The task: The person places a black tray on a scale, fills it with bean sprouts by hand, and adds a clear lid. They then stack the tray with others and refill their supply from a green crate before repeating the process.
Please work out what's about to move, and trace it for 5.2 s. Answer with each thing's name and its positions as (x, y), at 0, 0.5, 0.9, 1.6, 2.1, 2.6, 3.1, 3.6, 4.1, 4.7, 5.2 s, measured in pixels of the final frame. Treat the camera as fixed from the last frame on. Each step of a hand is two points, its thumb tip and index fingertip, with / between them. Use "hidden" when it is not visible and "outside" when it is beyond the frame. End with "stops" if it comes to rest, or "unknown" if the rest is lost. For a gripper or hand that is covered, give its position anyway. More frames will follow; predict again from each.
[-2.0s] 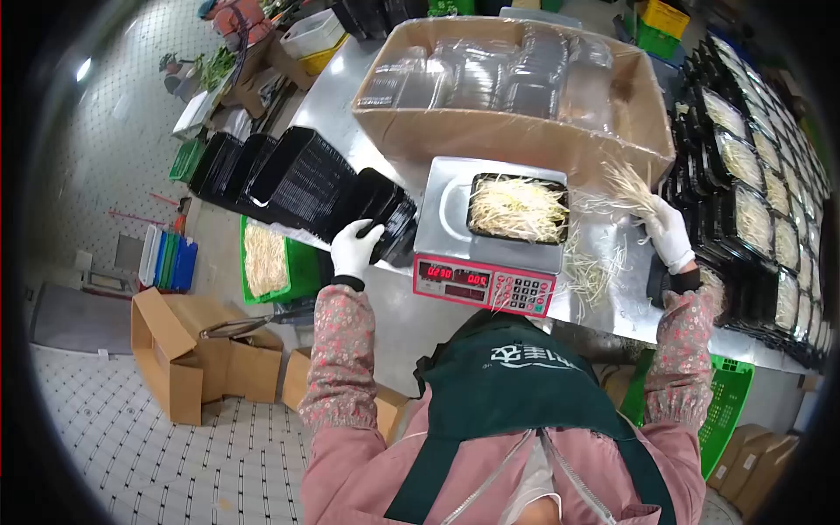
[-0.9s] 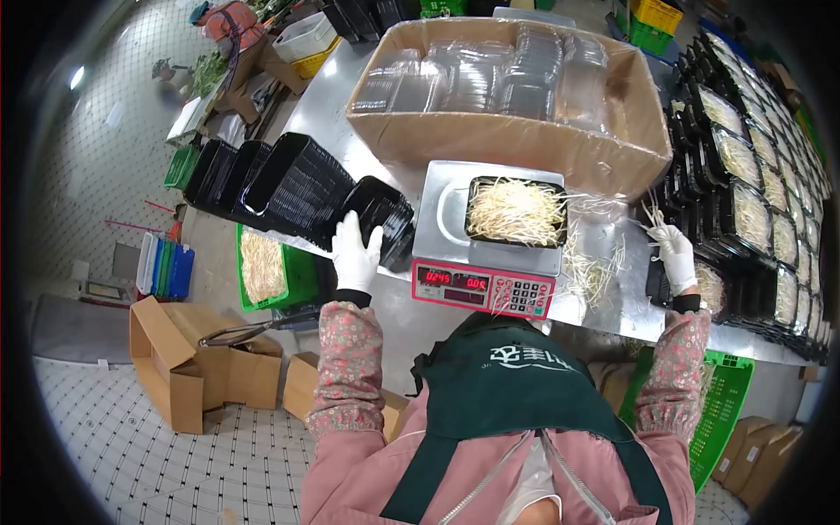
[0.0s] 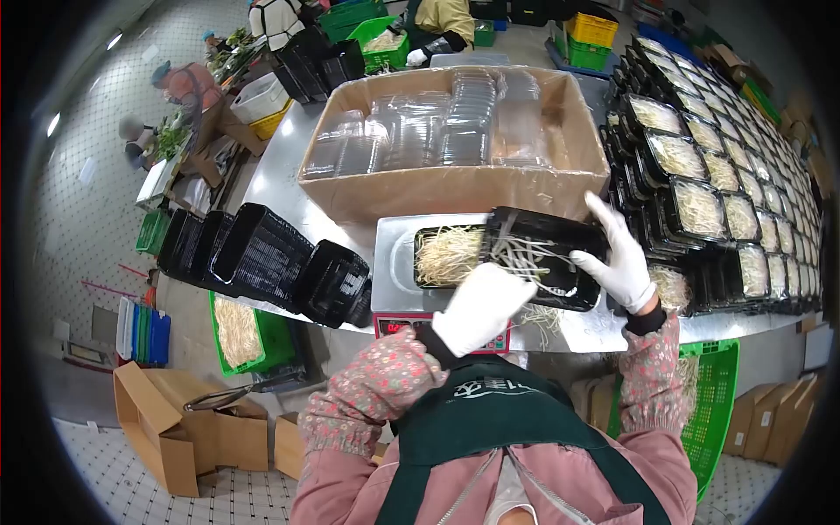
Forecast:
black plastic tray: (543, 259) (567, 250) stops
clear plastic lid: hidden hidden hidden hidden hidden hidden (519, 125) (518, 130) (548, 129) (464, 256) (464, 260)
small bunch of bean sprouts: (528, 257) (558, 246) (565, 258) stops
left hand: (514, 302)/(535, 290) (463, 260)/(461, 236) (462, 251)/(459, 234) (437, 261)/(449, 241) (443, 260)/(456, 241) (475, 267)/(474, 239) (474, 265)/(466, 229) (431, 260)/(416, 232) (396, 234)/(391, 210) (414, 247)/(415, 237) (422, 242)/(425, 234)
right hand: (578, 255)/(592, 202) (573, 254)/(599, 220) (499, 251)/(502, 250) (559, 252)/(560, 233) (511, 248)/(509, 242) (467, 261)/(476, 224) (493, 169)/(500, 144) (518, 149)/(517, 146) (597, 132)/(599, 115) (505, 238)/(506, 224) (494, 230)/(497, 232)

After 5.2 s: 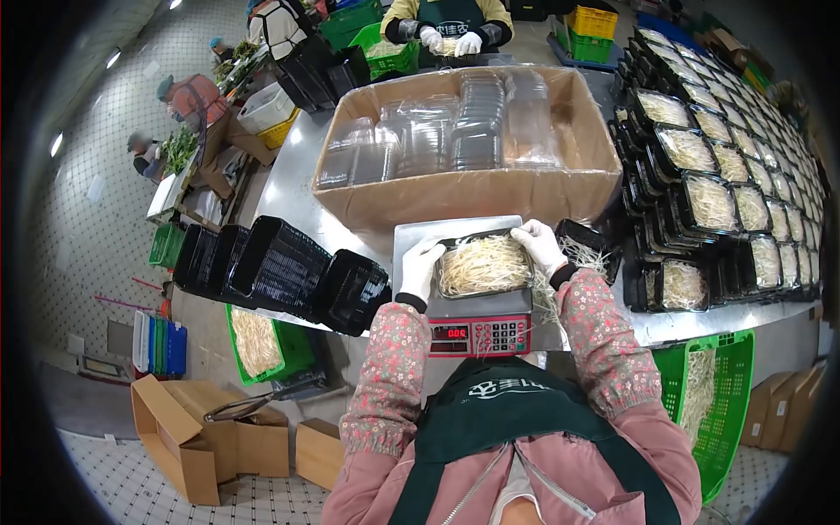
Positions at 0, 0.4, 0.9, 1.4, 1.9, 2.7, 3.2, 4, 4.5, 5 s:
black plastic tray: (483, 265) (483, 265) (537, 293) (692, 281) (693, 287) (694, 276) stops
clear plastic lid: (483, 264) (484, 263) (543, 293) (694, 280) (695, 286) (695, 275) stops
left hand: (441, 248)/(443, 239) (440, 282)/(439, 277) (487, 291)/(482, 282) (583, 282)/(589, 275) (581, 280)/(588, 275) (569, 272)/(575, 266) (446, 262)/(440, 247) (606, 391)/(621, 378) (703, 408)/(719, 390) (672, 397)/(679, 404)
right hand: (511, 233)/(515, 235) (524, 268)/(535, 268) (582, 295)/(589, 284) (706, 294)/(704, 301) (695, 259)/(712, 252) (690, 252)/(707, 244) (711, 289)/(722, 274) (700, 432)/(714, 430) (708, 472)/(712, 481) (693, 450)/(695, 451)

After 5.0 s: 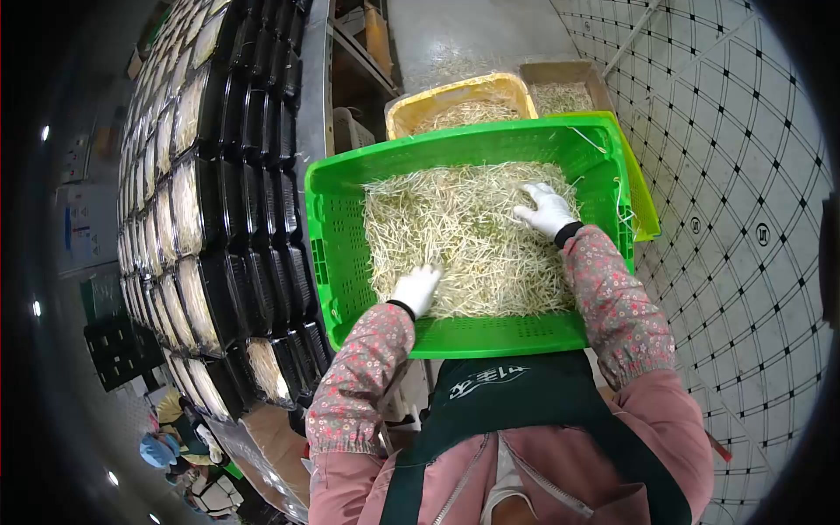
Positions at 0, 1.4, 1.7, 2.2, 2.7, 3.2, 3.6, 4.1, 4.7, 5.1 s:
left hand: (425, 294)/(439, 267) (500, 294)/(487, 242) (507, 304)/(485, 266) (493, 281)/(482, 254) (411, 318)/(411, 275) (397, 245)/(364, 223) (426, 303)/(393, 252) (380, 302)/(381, 289) (427, 268)/(400, 212) (409, 270)/(404, 249)
right hand: (517, 211)/(526, 186) (515, 286)/(505, 236) (530, 288)/(526, 256) (532, 270)/(527, 250) (447, 298)/(419, 257) (413, 236)/(413, 190) (450, 280)/(420, 226) (444, 207)/(444, 201) (458, 264)/(431, 197) (468, 199)/(468, 193)

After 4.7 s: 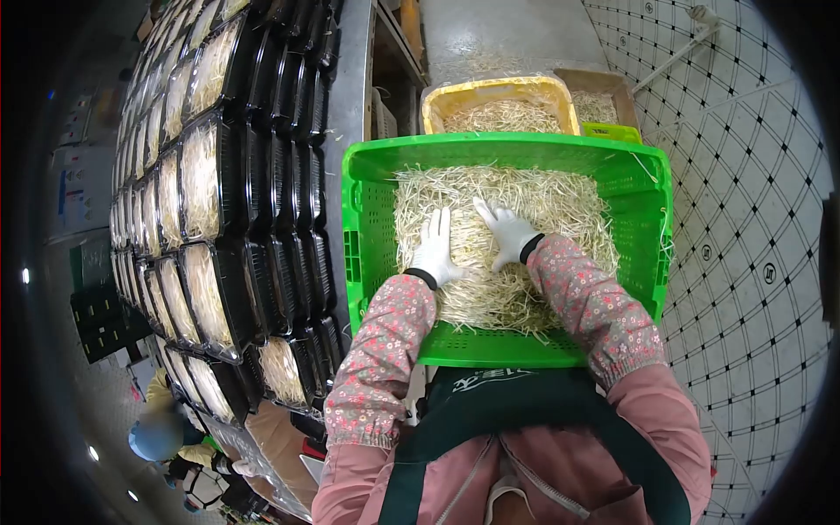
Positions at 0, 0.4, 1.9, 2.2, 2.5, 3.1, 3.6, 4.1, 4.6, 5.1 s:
black plastic tray: (310, 416) (310, 416) (310, 416) (310, 416) (314, 403) (299, 446) (310, 492) (329, 494) (324, 497) (321, 499)
small bunch of bean sprouts: hidden hidden (314, 412) (314, 412) (317, 403) (304, 443) hidden hidden hidden hidden
handful of bean sprouts: hidden hidden hidden (447, 272) (462, 275) (369, 386) (310, 505) (322, 500) stops
left hand: (464, 271)/(443, 209) (444, 271)/(441, 249) (334, 400)/(340, 384) (300, 450)/(290, 451) (314, 430)/(318, 427) (304, 476)/(299, 470) (315, 506)/(299, 511) (328, 503)/(311, 501) stops
right hand: (497, 270)/(477, 198) (517, 205)/(516, 198) (467, 314)/(428, 255) (465, 282)/(441, 229) (468, 288)/(455, 235) (410, 395)/(359, 338) (315, 496)/(298, 498) (338, 496)/(320, 494) (327, 489)/(307, 487) (307, 483)/(304, 481)

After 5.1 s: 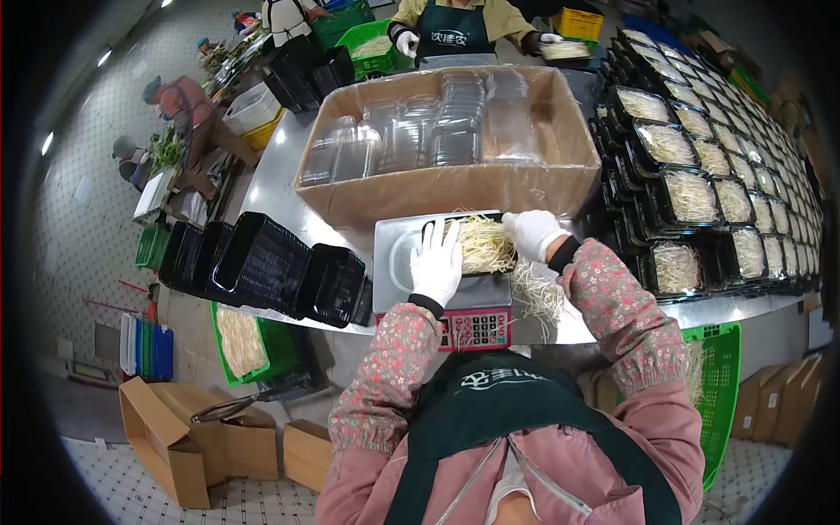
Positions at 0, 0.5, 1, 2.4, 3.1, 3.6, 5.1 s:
small bunch of bean sprouts: hidden hidden hidden (536, 249) (531, 237) (561, 267) (552, 265)
left hand: (457, 249)/(454, 224) (407, 229)/(391, 202) (490, 263)/(477, 228) (451, 239)/(444, 210) (486, 251)/(483, 229) (378, 239)/(372, 221) (490, 271)/(476, 223)
right hand: (512, 232)/(513, 228) (568, 255)/(572, 239) (508, 250)/(508, 243) (554, 262)/(553, 233) (536, 240)/(538, 236) (584, 259)/(587, 255) (536, 231)/(537, 212)

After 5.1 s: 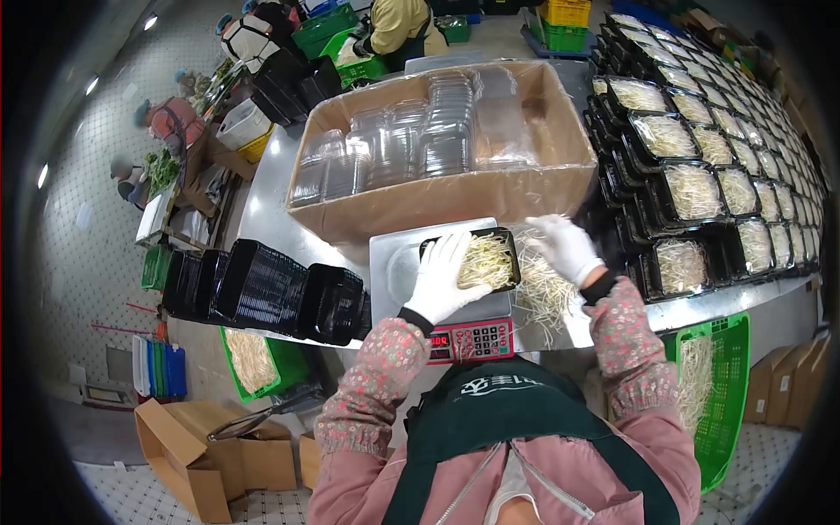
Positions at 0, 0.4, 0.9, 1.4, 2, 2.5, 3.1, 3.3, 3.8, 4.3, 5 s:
black plastic tray: (470, 261) (470, 261) (470, 261) (470, 261) (470, 261) (470, 261) (470, 261) (469, 263) (470, 264) (516, 291) (697, 258)
clear plastic lid: hidden (501, 133) (501, 133) (497, 135) (501, 137) (512, 148) (469, 262) (469, 262) (471, 263) (523, 291) (701, 258)
handful of bean sprouts: (479, 261) (479, 261) (479, 261) (479, 261) (479, 261) (479, 261) (479, 261) (469, 264) (470, 265) (514, 292) (696, 258)
left hand: (485, 287)/(467, 238) (477, 267)/(474, 242) (429, 265)/(417, 240) (395, 290)/(391, 274) (393, 301)/(393, 288) (382, 287)/(377, 267) (424, 246)/(421, 238) (426, 248)/(428, 245) (432, 292)/(431, 286) (467, 296)/(466, 288) (526, 266)/(530, 253)
right hand: (531, 243)/(531, 222) (458, 268)/(479, 232) (493, 174)/(494, 160) (492, 171)/(517, 158) (524, 163)/(519, 154) (536, 137)/(526, 121) (498, 231)/(505, 228) (498, 230)/(498, 233) (509, 277)/(521, 274) (556, 289)/(563, 274) (709, 281)/(704, 284)

